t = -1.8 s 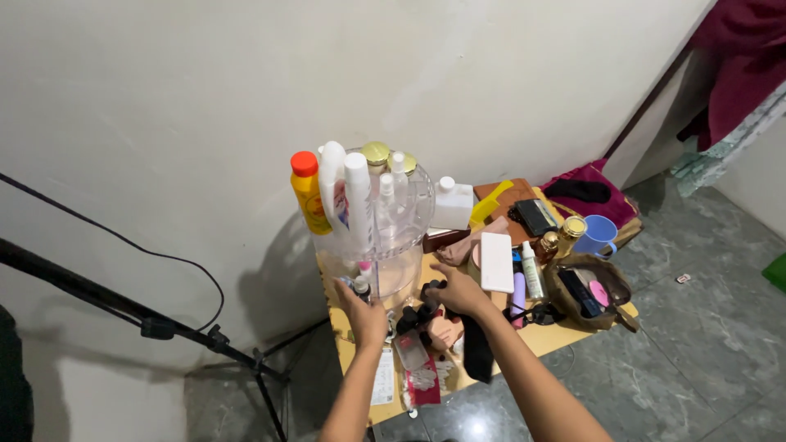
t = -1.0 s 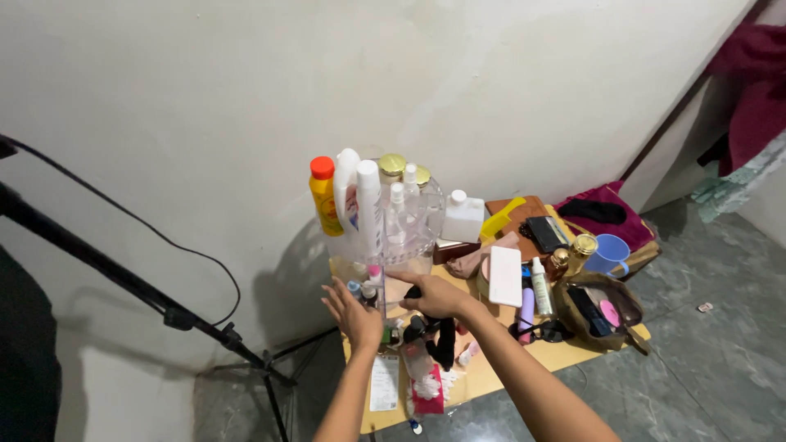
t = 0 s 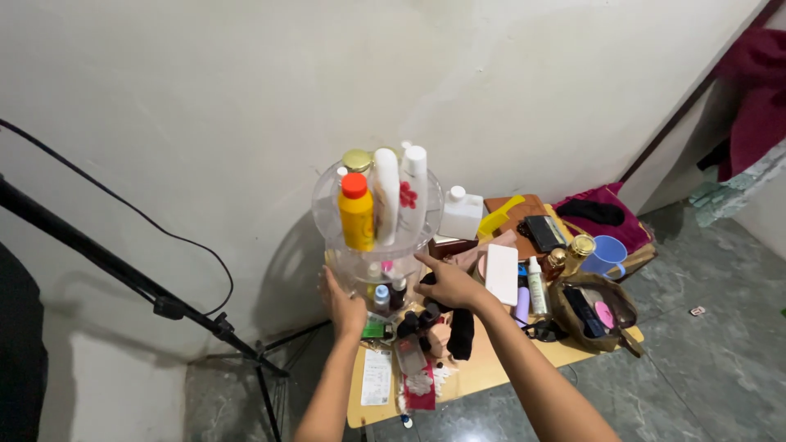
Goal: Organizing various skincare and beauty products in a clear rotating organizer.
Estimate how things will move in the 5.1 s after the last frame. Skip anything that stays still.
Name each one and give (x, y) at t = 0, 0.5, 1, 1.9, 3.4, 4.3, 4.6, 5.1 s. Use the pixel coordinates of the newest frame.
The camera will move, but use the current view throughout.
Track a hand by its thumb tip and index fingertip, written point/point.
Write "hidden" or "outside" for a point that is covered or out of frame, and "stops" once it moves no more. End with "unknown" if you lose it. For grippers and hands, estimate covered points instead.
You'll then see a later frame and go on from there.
clear rotating organizer: (378, 239) (378, 241) (377, 240) (361, 239) stops
black cloth: (461, 331) (454, 339) (459, 340) (456, 345) (424, 296) (405, 335) (408, 321) (410, 322)
black perfume bottle: (409, 325) (409, 325) (409, 325) (399, 339) (414, 283) (390, 272) (396, 266) (402, 267)
left hand: (355, 290)/(323, 267) (366, 309)/(344, 273) (366, 305)/(342, 273) (356, 349)/(343, 327) (408, 275)/(418, 269) (371, 278)/(378, 277) (379, 284)/(376, 264) (397, 288)/(394, 268)
right hand: (417, 291)/(417, 252) (408, 301)/(403, 264) (419, 300)/(413, 267) (401, 356)/(403, 331) (448, 230)/(428, 244) (380, 283)/(398, 260) (390, 269)/(408, 252) (393, 267)/(409, 251)

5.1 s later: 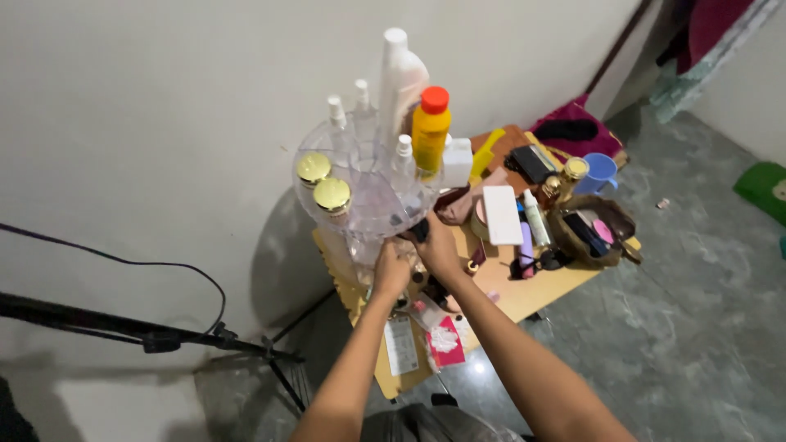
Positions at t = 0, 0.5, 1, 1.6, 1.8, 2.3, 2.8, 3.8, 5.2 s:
black cloth: (434, 285) (475, 286) (449, 299) (494, 281) (467, 238) (466, 214) (420, 236) (474, 272) (422, 241)
black perfume bottle: (414, 231) (395, 232) stops
black perfume bottle: hidden (436, 280) (434, 279) (447, 266) (434, 233) (442, 223) (415, 228) (430, 248) (404, 231)
left hand: (407, 253)/(398, 233) (407, 259)/(396, 242) (400, 274)/(398, 252) (449, 261)/(446, 258) (436, 235)/(445, 224) (430, 228)/(436, 205) (382, 216)/(393, 203) (422, 234)/(430, 220) (404, 229)/(389, 231)
right hand: (402, 233)/(414, 212) (446, 263)/(449, 250) (442, 291)/(434, 271) (455, 228)/(455, 219) (509, 195)/(474, 171) (487, 187)/(470, 185) (443, 207)/(407, 195) (497, 225)/(488, 212) (412, 237)/(421, 219)

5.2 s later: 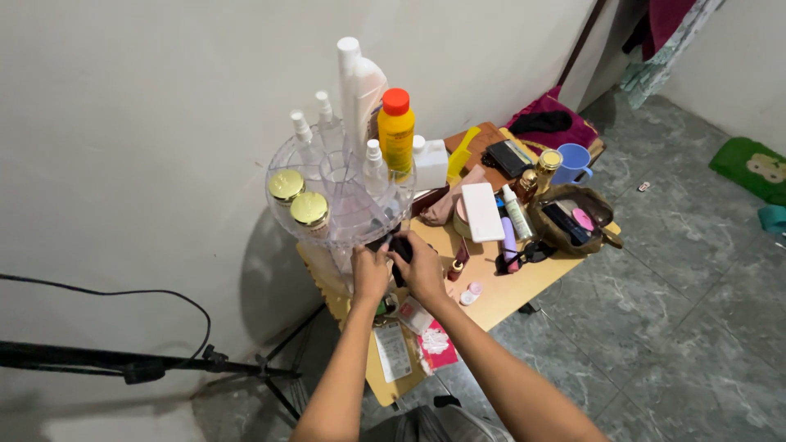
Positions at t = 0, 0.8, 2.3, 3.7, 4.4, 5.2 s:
black cloth: (402, 255) (427, 264) (397, 274) (432, 307) (472, 321) (384, 279)
black perfume bottle: (382, 246) (378, 245) (375, 272) (367, 271) stops
black perfume bottle: hidden hidden hidden (420, 283) (415, 312) (380, 290)
left hand: (385, 243)/(370, 246) (373, 252)/(362, 251) (375, 274)/(369, 260) (381, 290)/(374, 286) (400, 279)/(418, 274) (360, 278)/(387, 254)
right hand: (390, 252)/(398, 232) (384, 250)/(391, 236) (382, 275)/(396, 263) (424, 284)/(428, 268) (424, 313)/(421, 280) (377, 229)/(376, 238)

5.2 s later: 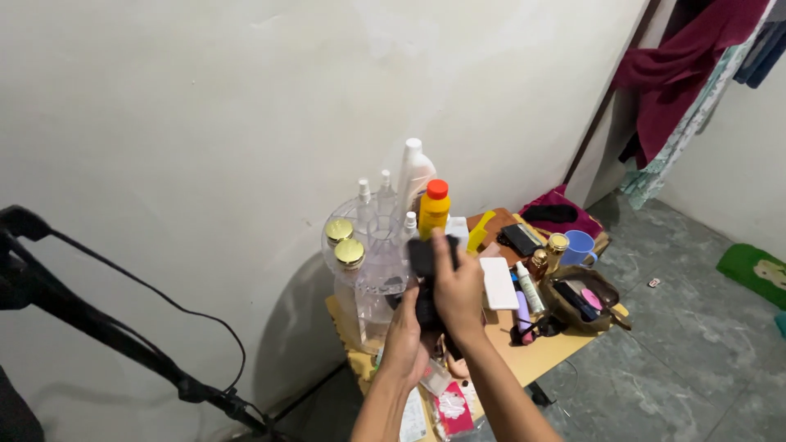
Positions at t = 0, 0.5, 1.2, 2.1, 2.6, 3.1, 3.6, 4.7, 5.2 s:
black cloth: (432, 282) (427, 300) (435, 284) (472, 341) (462, 340) (463, 334) (461, 344) (400, 309) (402, 308)
black perfume bottle: (426, 295) (417, 288) (421, 288) (419, 317) (426, 305) (428, 296) (430, 305) (393, 307) (395, 309)
left hand: (410, 286)/(429, 273) (405, 277)/(411, 274) (413, 295)/(426, 284) (395, 296)/(426, 292) (413, 314)/(425, 286) (417, 299)/(409, 287) (397, 299)/(398, 300) (381, 334)/(381, 313) (388, 327)/(383, 304)
right hand: (432, 240)/(426, 252) (436, 267)/(426, 252) (429, 265)/(440, 259) (429, 301)/(430, 277) (447, 285)/(443, 267) (448, 276)/(449, 269) (448, 283)/(448, 278) (386, 314)/(403, 300) (386, 313)/(403, 292)

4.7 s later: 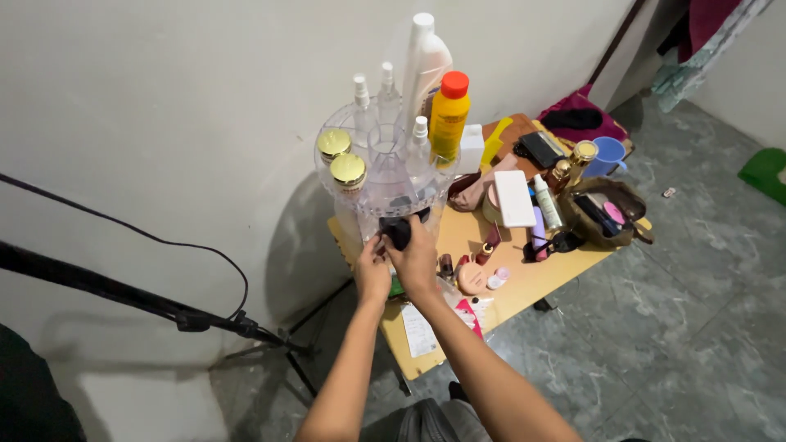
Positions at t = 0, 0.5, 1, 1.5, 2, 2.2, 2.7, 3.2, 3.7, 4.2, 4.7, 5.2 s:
black cloth: (400, 231) (402, 230) (425, 235) (480, 257) (504, 235) (503, 227) (598, 201) (467, 179) (495, 188) (532, 125) (467, 173) (491, 172)
magenta sunscreen tube: hidden hidden hidden (549, 249) (493, 238) (494, 230) (527, 193) (465, 230) (465, 238) (481, 177) (382, 139) (392, 153)
left hand: (380, 255)/(379, 233) (388, 248)/(382, 224) (398, 238)/(381, 218) (396, 248)/(377, 234) (444, 250)/(440, 240) (454, 246)/(454, 237) (539, 223)/(520, 198) (487, 240)/(476, 215) (467, 224)/(483, 248) (481, 195)/(477, 182) (386, 144)/(373, 125) (393, 162)/(375, 137)
right hand: (385, 236)/(404, 221) (385, 235)/(403, 212) (412, 234)/(423, 216) (473, 220)/(482, 205) (492, 227)/(502, 220) (499, 223)/(501, 210) (553, 180)/(549, 158) (439, 177)/(464, 163) (480, 158)/(470, 151) (513, 94)/(507, 96) (435, 136)/(438, 133) (468, 136)/(471, 137)

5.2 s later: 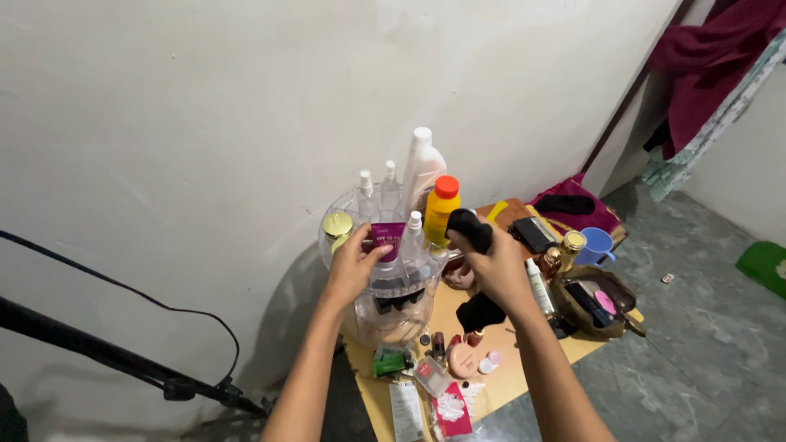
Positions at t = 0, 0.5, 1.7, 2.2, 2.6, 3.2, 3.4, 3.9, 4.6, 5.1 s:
black cloth: (473, 270) (472, 273) (502, 323) (489, 265) (515, 260) (481, 298) (476, 285) (460, 253) (442, 255) (442, 256)
magenta sunscreen tube: (387, 242) (384, 245) (381, 240) (381, 240) (381, 240) (381, 240) (381, 240) (381, 240) (374, 242) (380, 259)
red dropper bottle: (474, 338) (474, 338) (474, 314) (475, 303) (475, 290) (456, 306) (447, 300) (430, 250) (424, 258) (424, 258)
left hand: (388, 249)/(373, 225) (388, 248)/(382, 233) (465, 324)/(452, 304) (478, 298)/(483, 285) (451, 282)/(478, 311) (439, 291)/(461, 321) (431, 286)/(455, 305) (403, 251)/(371, 227) (373, 239)/(368, 230) (379, 255)/(377, 244)
right hand: (452, 238)/(455, 237) (449, 243)/(453, 241) (487, 311)/(492, 300) (470, 262)/(479, 229) (553, 237)/(499, 214) (499, 238)/(450, 264) (474, 247)/(457, 246) (444, 240)/(447, 229) (428, 251)/(431, 238) (426, 254)/(430, 238)

